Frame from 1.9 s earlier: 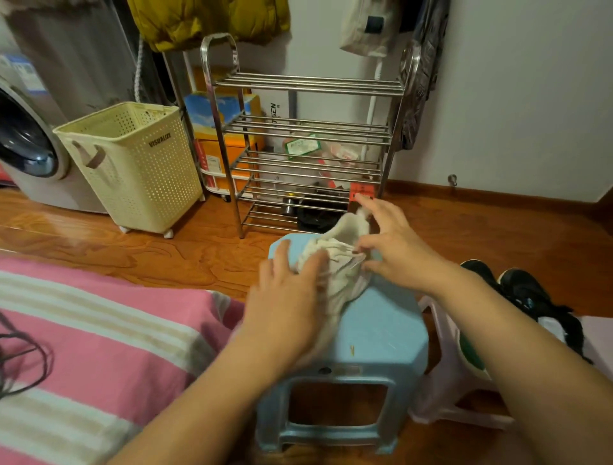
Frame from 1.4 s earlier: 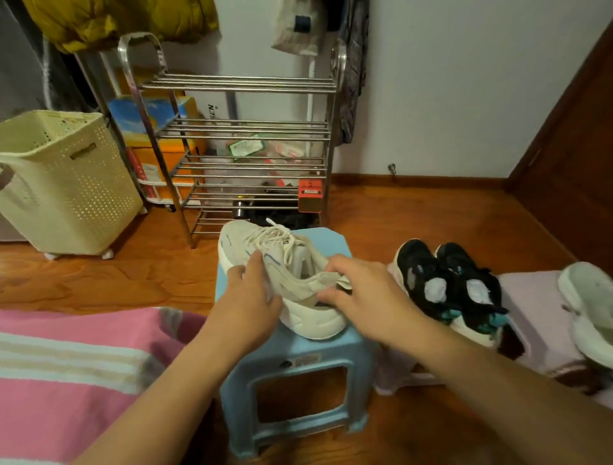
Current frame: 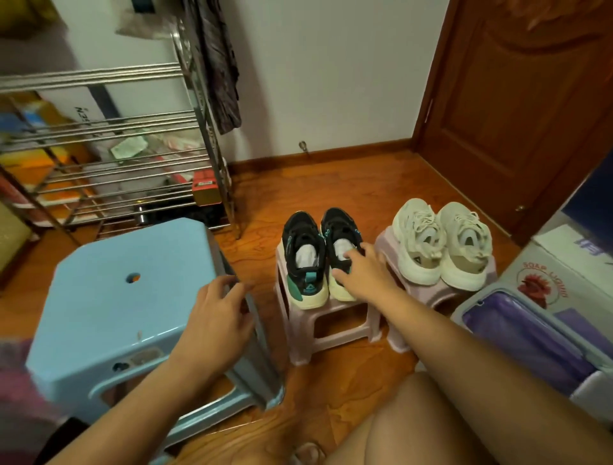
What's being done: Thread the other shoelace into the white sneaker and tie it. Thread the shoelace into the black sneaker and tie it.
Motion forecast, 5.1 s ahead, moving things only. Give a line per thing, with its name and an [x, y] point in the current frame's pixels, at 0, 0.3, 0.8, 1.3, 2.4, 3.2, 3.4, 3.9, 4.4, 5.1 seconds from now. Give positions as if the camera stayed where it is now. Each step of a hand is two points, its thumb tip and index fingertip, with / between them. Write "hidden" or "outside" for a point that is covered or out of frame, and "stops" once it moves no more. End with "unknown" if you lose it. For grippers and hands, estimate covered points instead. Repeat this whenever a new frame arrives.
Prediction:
black sneaker with teal accents: [342, 249] [342, 227] [108, 285] [92, 274] [82, 266] stops
black shoelace: outside outside outside outside outside outside outside outside [14, 308] outside
left hand: [251, 316]/[251, 284] [198, 315]/[199, 278] [88, 387]/[66, 301] [136, 340]/[110, 306] unknown
right hand: [336, 268]/[347, 253] [348, 235]/[359, 233] [182, 214]/[162, 216] [89, 223]/[95, 198] outside outside outside outside [63, 255]/[70, 288] outside

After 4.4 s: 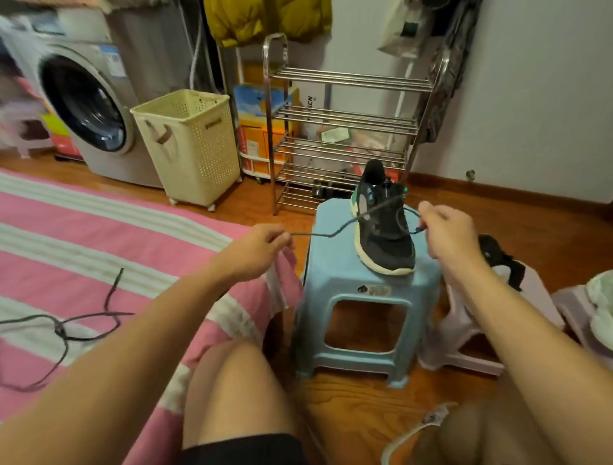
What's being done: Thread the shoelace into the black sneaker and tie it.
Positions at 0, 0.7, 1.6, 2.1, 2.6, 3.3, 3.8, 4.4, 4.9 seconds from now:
black sneaker with teal accents: [383, 222] [383, 222] [383, 222] [383, 222] [383, 222] [383, 222] [396, 212] [403, 206] [411, 184]
black shoelace: [350, 222] [329, 259] [306, 278] [369, 285] [406, 233] [389, 271] [384, 288] [379, 286] [381, 283]
left hand: [288, 233]/[293, 250] [311, 231]/[300, 250] [283, 267]/[303, 267] [389, 248]/[399, 252] [383, 242]/[393, 245] [384, 219]/[391, 219] [395, 226]/[397, 213] [395, 224]/[402, 225] [377, 263]/[395, 268]
right hand: [425, 203]/[416, 224] [343, 233]/[345, 249] [320, 226]/[304, 234] [380, 258]/[369, 266] [455, 196]/[447, 188] [413, 233]/[413, 238] [409, 238]/[410, 241] [404, 221]/[410, 218] [378, 234]/[372, 241]

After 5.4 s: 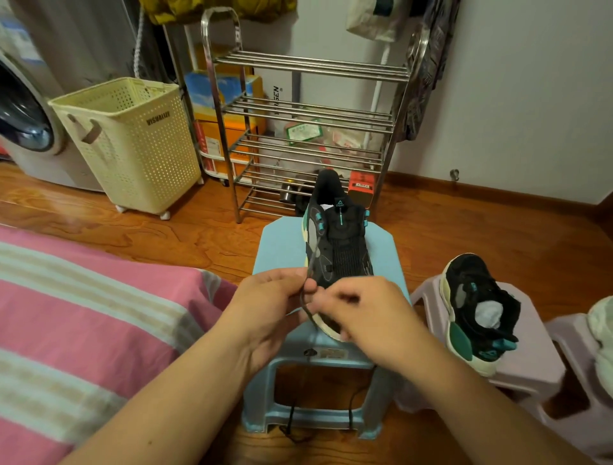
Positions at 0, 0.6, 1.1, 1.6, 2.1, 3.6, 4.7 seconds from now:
black shoelace: [292, 417] [300, 364] [298, 362] [300, 358] [301, 357] [366, 379] [301, 362]
left hand: [304, 275]/[313, 274] [313, 279]/[316, 288] [314, 283]/[321, 289] [313, 286]/[321, 289] [313, 284]/[320, 289] [328, 275]/[327, 284] [333, 249]/[333, 252]
right hand: [315, 295]/[317, 308] [368, 261]/[374, 271] [360, 250]/[362, 256] [370, 284]/[376, 288] [357, 253]/[364, 256] [338, 260]/[327, 254] [345, 260]/[342, 249]

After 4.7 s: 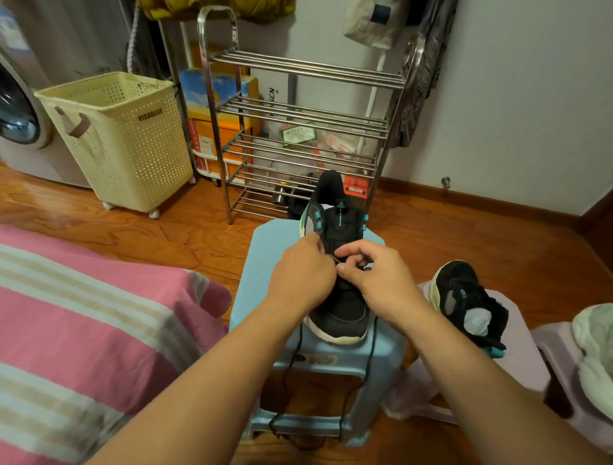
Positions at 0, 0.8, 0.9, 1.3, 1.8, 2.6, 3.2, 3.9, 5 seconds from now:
black sneaker with teal accents: [336, 257] [337, 273] [337, 273] [337, 273] [336, 262] [333, 263] [338, 253] [337, 256] [343, 280]
black shoelace: [289, 369] [297, 337] [297, 335] [295, 343] [342, 222] [320, 262] [349, 240] [334, 252] [338, 268]
left hand: [325, 253]/[325, 257] [346, 219]/[348, 217] [347, 220]/[351, 214] [346, 212]/[352, 208] [416, 32]/[414, 37] [334, 174]/[316, 154] [355, 307]/[274, 261] [335, 286]/[299, 252] [293, 289]/[288, 270]
right hand: [337, 265]/[334, 254] [346, 233]/[351, 222] [346, 230]/[352, 223] [347, 244]/[348, 229] [346, 281]/[362, 248] [343, 226]/[334, 245] [326, 249]/[315, 264] [339, 225]/[332, 238] [378, 208]/[389, 188]

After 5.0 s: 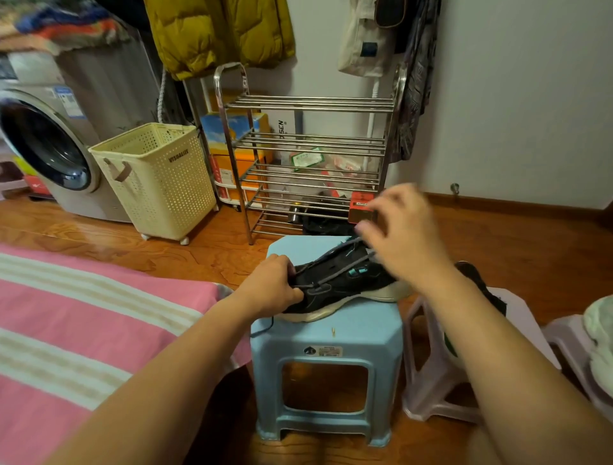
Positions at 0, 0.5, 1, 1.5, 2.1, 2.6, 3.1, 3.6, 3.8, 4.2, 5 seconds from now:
black sneaker with teal accents: [340, 280] [331, 280] [335, 280] [333, 277] [321, 274] [321, 267] stops
black shoelace: [335, 270] [316, 274] [331, 258] [324, 283] [326, 301] [324, 290] [315, 286] [326, 277] [328, 273] [326, 275] outside
left hand: [300, 291]/[295, 276] [301, 291]/[295, 271] [303, 291]/[300, 264] [307, 296]/[299, 262] [315, 257]/[310, 264] [303, 253]/[308, 258] [290, 229]/[291, 234] [300, 230]/[304, 234] [304, 227]/[306, 233] [289, 176]/[292, 167] unknown
right hand: [359, 219]/[368, 202] [323, 261]/[327, 262] [365, 236]/[353, 227] [325, 251]/[320, 225] [335, 246]/[353, 268] [346, 255]/[353, 272] [332, 259]/[341, 278] [348, 243]/[349, 253] [358, 239]/[357, 249] [352, 205]/[348, 205] unknown

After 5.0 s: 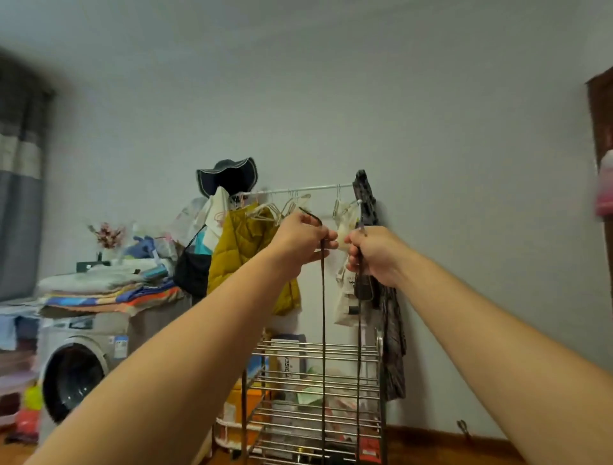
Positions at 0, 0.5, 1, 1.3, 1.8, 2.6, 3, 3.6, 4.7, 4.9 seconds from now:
black shoelace: [324, 331] [328, 309] outside outside outside outside outside outside outside outside
left hand: [322, 229]/[321, 224] [329, 201]/[334, 207] [301, 455]/outside outside outside outside outside outside outside outside
right hand: [352, 236]/[342, 241] [349, 197]/[337, 208] [376, 430]/[375, 432] outside outside outside outside outside outside outside

